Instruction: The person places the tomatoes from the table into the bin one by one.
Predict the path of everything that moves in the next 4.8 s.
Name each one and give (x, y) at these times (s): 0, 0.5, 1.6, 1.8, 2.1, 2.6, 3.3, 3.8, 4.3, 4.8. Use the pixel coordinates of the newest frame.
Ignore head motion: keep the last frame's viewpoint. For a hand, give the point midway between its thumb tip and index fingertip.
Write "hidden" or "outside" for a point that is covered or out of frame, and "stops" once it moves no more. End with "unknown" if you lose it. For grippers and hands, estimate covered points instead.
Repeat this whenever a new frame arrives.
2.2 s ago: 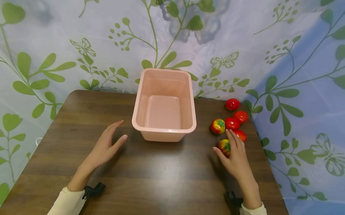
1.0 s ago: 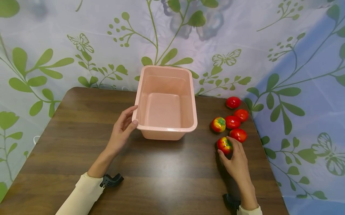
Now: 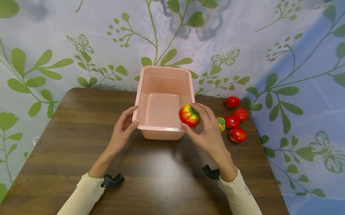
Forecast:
red and yellow tomato: (189, 115) (182, 120) (174, 125) stops
red and yellow tomato: (220, 124) (220, 124) (219, 122) (216, 123) (216, 124) (216, 119) (194, 100) (185, 101) (170, 99) (170, 99)
right hand: (189, 116) (184, 117) (219, 117) (217, 120) (216, 121) (216, 117) (193, 98) (183, 99) (183, 100) (193, 101)

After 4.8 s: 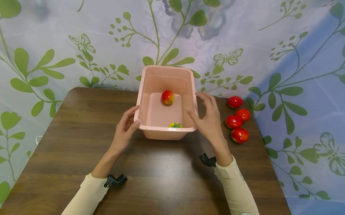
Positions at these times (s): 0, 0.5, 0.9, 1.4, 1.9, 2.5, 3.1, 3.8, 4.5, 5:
red and yellow tomato: (240, 135) (240, 135) (240, 135) (239, 135) (241, 135) (238, 118) (227, 111) (184, 106) (161, 110) (161, 110)
right hand: (194, 101) (237, 116) (245, 132) (244, 134) (245, 133) (242, 117) (231, 109) (186, 106) (187, 106) (190, 106)

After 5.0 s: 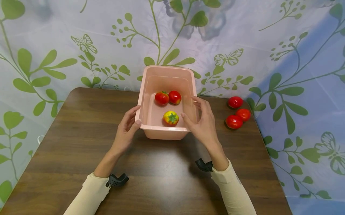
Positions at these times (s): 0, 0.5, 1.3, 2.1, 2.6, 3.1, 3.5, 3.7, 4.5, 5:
red and yellow tomato: (234, 122) (234, 122) (233, 122) (230, 119) (232, 118) (230, 105) (218, 100) (201, 97) (186, 100) (178, 106)
right hand: (191, 106) (232, 109) (239, 123) (234, 118) (235, 116) (233, 103) (219, 98) (203, 95) (191, 96) (194, 96)

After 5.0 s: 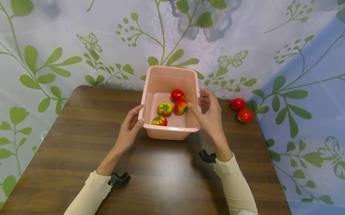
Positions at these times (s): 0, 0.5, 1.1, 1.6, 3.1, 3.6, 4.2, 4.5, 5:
red and yellow tomato: (245, 116) (245, 116) (245, 116) (246, 115) (231, 109) (223, 108) (196, 103) (173, 121) (173, 121)
right hand: (197, 97) (211, 95) (250, 103) (249, 111) (232, 106) (224, 106) (197, 101) (197, 101) (201, 102)

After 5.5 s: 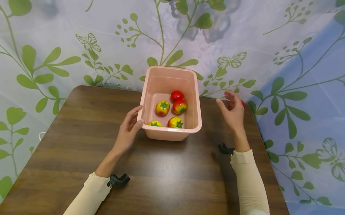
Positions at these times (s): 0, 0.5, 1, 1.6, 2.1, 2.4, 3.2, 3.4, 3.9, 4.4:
red tomato: (241, 105) (241, 105) (237, 105) (237, 106) (232, 103) (223, 105) (220, 106) (216, 103) (197, 97) (191, 95)
right hand: (224, 96) (244, 98) (239, 103) (240, 102) (234, 101) (226, 104) (220, 105) (216, 103) (197, 97) (192, 96)

